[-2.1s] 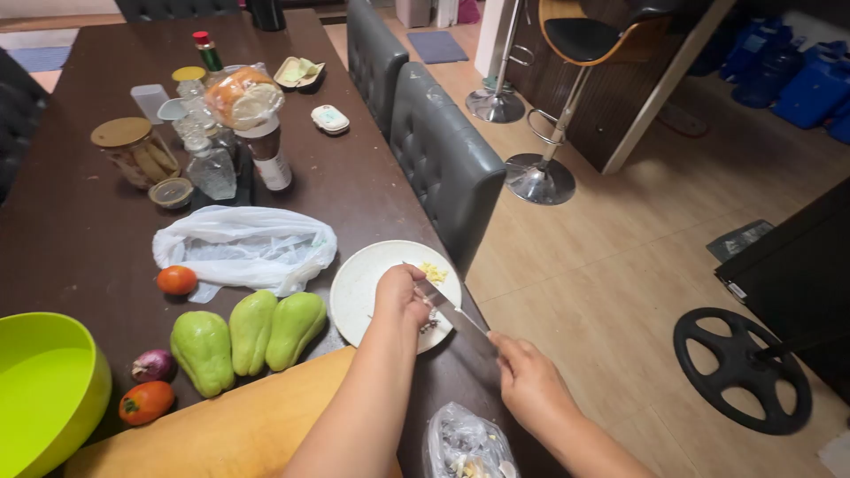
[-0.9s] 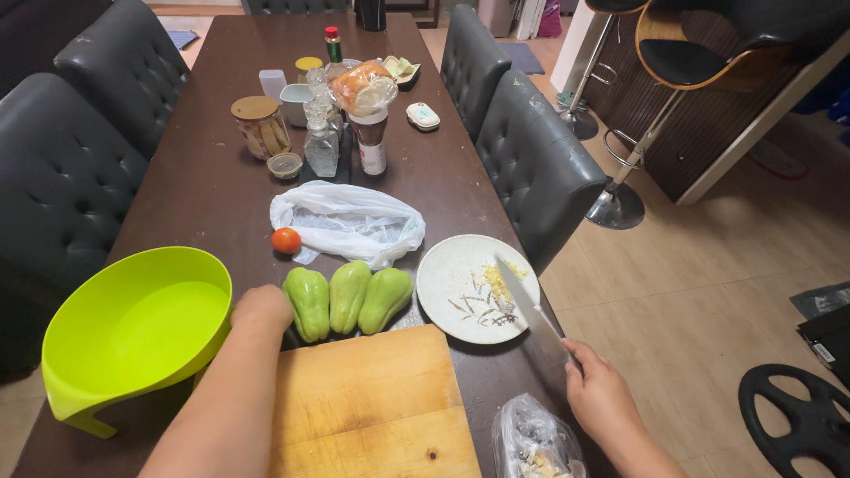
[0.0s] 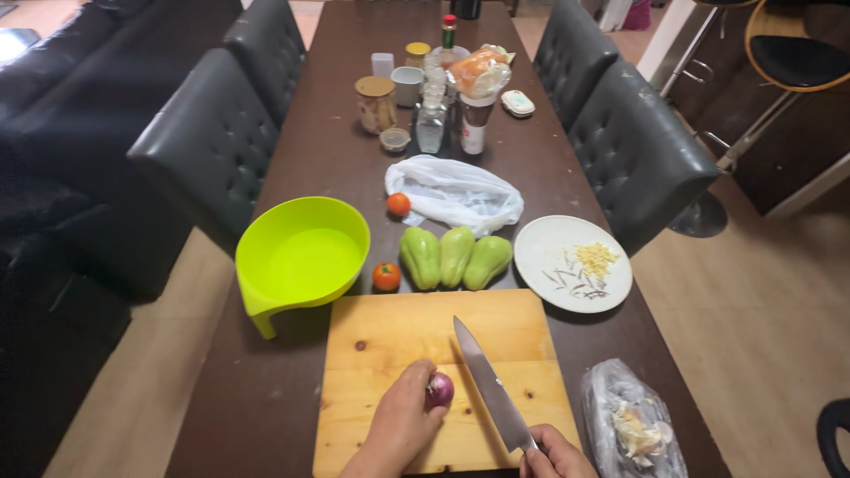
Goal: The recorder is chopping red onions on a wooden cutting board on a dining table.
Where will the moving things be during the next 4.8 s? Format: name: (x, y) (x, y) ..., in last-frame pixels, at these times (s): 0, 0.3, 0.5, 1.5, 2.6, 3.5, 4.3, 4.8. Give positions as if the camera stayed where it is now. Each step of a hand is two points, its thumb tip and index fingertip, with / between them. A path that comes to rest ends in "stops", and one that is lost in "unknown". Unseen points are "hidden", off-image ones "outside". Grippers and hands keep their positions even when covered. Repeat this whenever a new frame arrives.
large kitchen knife: (494, 392) (485, 391) (487, 394) (469, 386) (447, 357) (457, 380) (456, 377) (476, 374)
red onion, later a half: (438, 389) (444, 397) (449, 391) (452, 392) (444, 380) (444, 382) (469, 365) (469, 365)
left hand: (442, 408)/(432, 369) (442, 406)/(435, 377) (444, 405)/(437, 383) (453, 394)/(452, 389) (446, 380)/(440, 373) (471, 299)/(458, 261) (428, 403)/(409, 381) (425, 402)/(428, 391)
right hand: (530, 451)/(523, 440) (519, 454)/(512, 405) (525, 455)/(516, 410) (516, 453)/(497, 400) (497, 437)/(479, 386) (496, 448)/(475, 392) (496, 426)/(481, 391) (507, 432)/(500, 383)

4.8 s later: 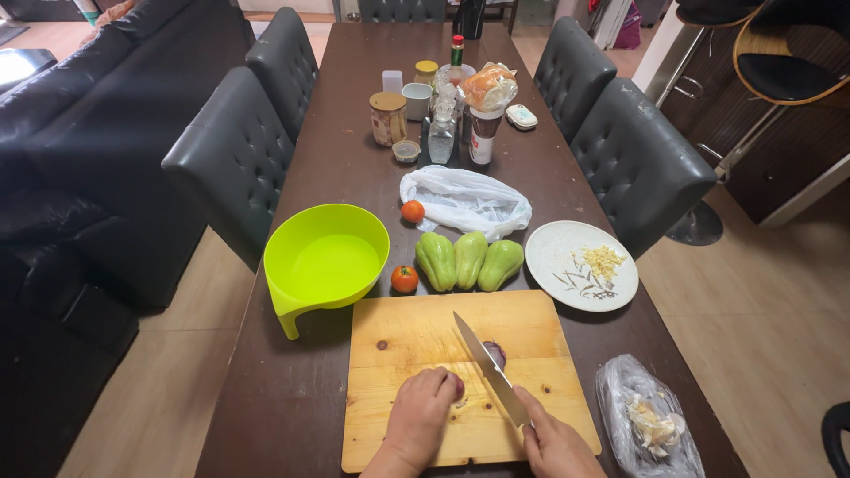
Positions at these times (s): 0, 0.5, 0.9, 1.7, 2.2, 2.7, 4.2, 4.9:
large kitchen knife: (494, 374) (477, 393) (478, 395) (465, 383) (492, 402) (495, 410) (494, 400) (497, 447)
red onion, later a half: (493, 355) (493, 355) (493, 355) (493, 355) (493, 355) (493, 355) (493, 355) (484, 383)
red onion half: (454, 388) (453, 391) (454, 391) (458, 393) (451, 400) (447, 392) hidden (412, 398)
left hand: (450, 399)/(452, 388) (454, 396)/(450, 382) (452, 394)/(451, 390) (453, 397)/(454, 392) (445, 400)/(447, 402) (442, 395)/(442, 395) (422, 400)/(426, 391) (511, 353)/(511, 348)
right hand: (527, 431)/(518, 383) (519, 449)/(501, 400) (524, 452)/(506, 404) (506, 456)/(493, 409) (519, 462)/(516, 415) (529, 470)/(520, 425) (526, 466)/(520, 418) outside/(508, 434)

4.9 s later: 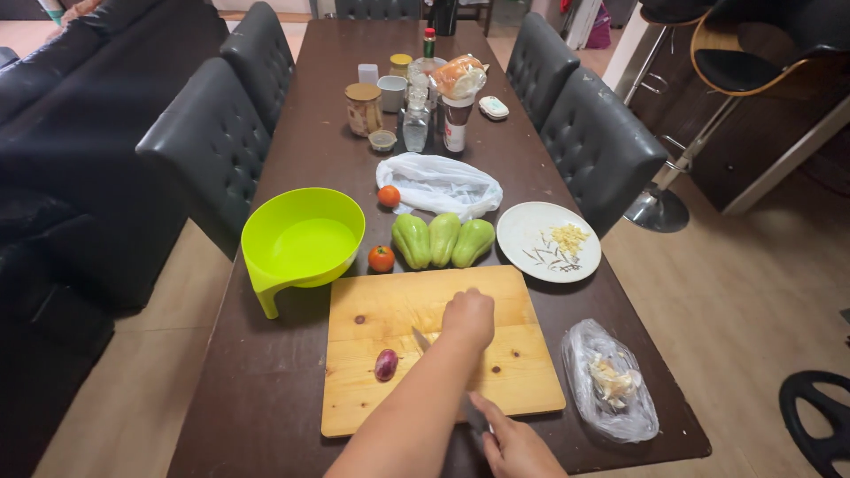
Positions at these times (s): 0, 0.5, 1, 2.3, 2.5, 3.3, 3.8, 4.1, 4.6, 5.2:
large kitchen knife: (467, 406) (478, 355) (459, 358) (437, 346) (446, 360) (460, 362) (453, 365) (452, 361) (440, 347) (504, 374)
red onion, later a half: (454, 347) (447, 363) (428, 356) (431, 355) (427, 357) (430, 357) (430, 358) (431, 356) (432, 354) (399, 358)
left hand: (479, 321)/(480, 317) (449, 361)/(444, 348) (428, 354)/(426, 354) (423, 351)/(425, 352) (423, 350)/(423, 348) (431, 355)/(427, 355) (423, 357)/(424, 362) (424, 356)/(426, 360) (432, 362)/(428, 355) (478, 394)/(502, 364)
right hand: (488, 438)/(477, 394) (507, 408)/(500, 364) (493, 410)/(480, 361) (474, 409)/(464, 366) (481, 413)/(468, 367) (492, 415)/(480, 367) (489, 413)/(473, 370) (488, 416)/(470, 368) (470, 414)/(464, 369) (535, 425)/(505, 393)

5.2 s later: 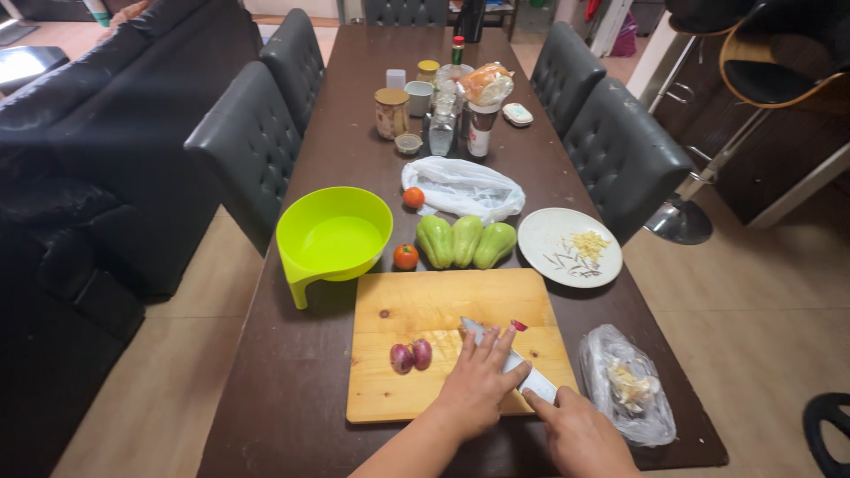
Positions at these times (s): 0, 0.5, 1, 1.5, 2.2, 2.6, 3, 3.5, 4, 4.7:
large kitchen knife: (525, 373) (558, 376) (544, 378) (574, 381) (565, 369) (562, 364) (548, 358) (489, 326) (452, 351) (431, 357)
red onion, later a half: (422, 353) (422, 353) (422, 353) (422, 353) (422, 353) (422, 353) (425, 343) (431, 332) (433, 357) (444, 350)
red onion skin scraps: (518, 327) (505, 345) (511, 346) (494, 342) (513, 338) (513, 338) (501, 338) stops
left hand: (499, 390)/(524, 362) (487, 343)/(492, 326) (506, 326)/(520, 330) (501, 382)/(483, 340) (505, 370)/(508, 351) (504, 357)/(510, 347) (433, 358)/(419, 339) (432, 346)/(432, 332) (440, 357)/(439, 348) (444, 359)/(443, 348)
right hand: (554, 424)/(525, 391) (617, 461)/(597, 418) (574, 437)/(572, 408) (607, 449)/(600, 410) (600, 426)/(592, 393) (600, 424)/(594, 391) (569, 416)/(564, 404) (524, 372)/(521, 340) (476, 401)/(480, 359) (459, 393)/(454, 347)

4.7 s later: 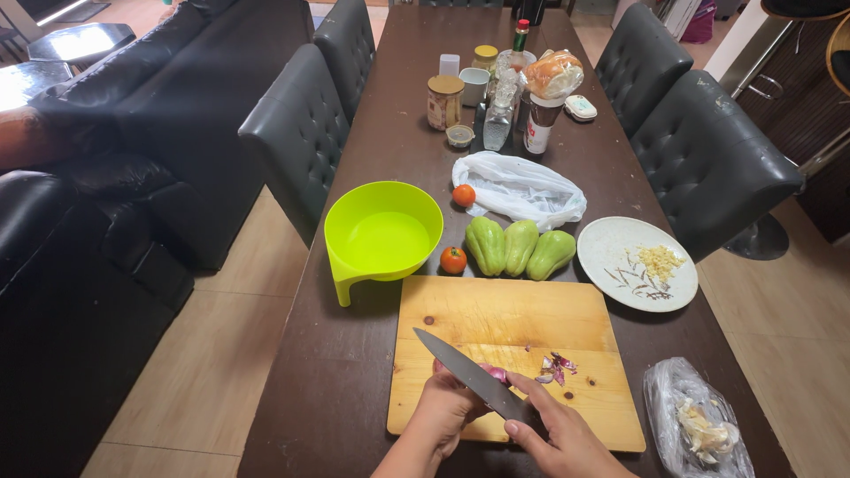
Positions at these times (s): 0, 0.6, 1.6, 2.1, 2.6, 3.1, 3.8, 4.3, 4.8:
large kitchen knife: (481, 384) (494, 381) (509, 336) (526, 348) (471, 353) (469, 356) (509, 338) (523, 339) (497, 340)
red onion, later a half: (495, 377) (501, 379) (498, 361) (478, 349) (483, 348) (483, 349) (496, 353) (483, 353) (481, 351)
left hand: (496, 388)/(494, 374) (500, 387)/(504, 376) (489, 368)/(495, 350) (471, 342)/(487, 351) (471, 348)/(486, 350) (479, 358)/(493, 360) (483, 349)/(496, 357) (465, 331)/(477, 351) (467, 332)/(476, 344)
right hand: (511, 430)/(506, 374) (523, 427)/(515, 377) (534, 375)/(524, 349) (540, 372)/(525, 341) (497, 394)/(494, 342) (497, 396)/(490, 349) (525, 359)/(510, 337) (525, 348)/(521, 332) (510, 373)/(527, 328)

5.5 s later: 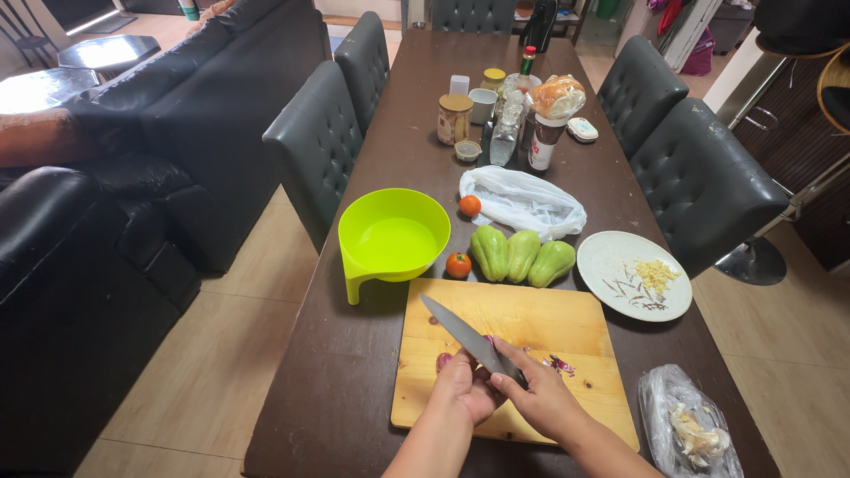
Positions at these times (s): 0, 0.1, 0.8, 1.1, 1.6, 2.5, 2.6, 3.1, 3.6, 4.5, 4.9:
large kitchen knife: (475, 345) (477, 343) (521, 348) (521, 351) (498, 345) (539, 355) (541, 352) (491, 349) (492, 347) (538, 353) (543, 353)
right hand: (494, 380)/(496, 340) (496, 378)/(496, 341) (524, 357)/(518, 338) (531, 369)/(525, 337) (515, 379)/(508, 342) (542, 361)/(534, 361) (543, 363)/(546, 361) (508, 386)/(517, 338) (510, 381)/(510, 342) (543, 362)/(534, 359) (547, 363)/(548, 363)

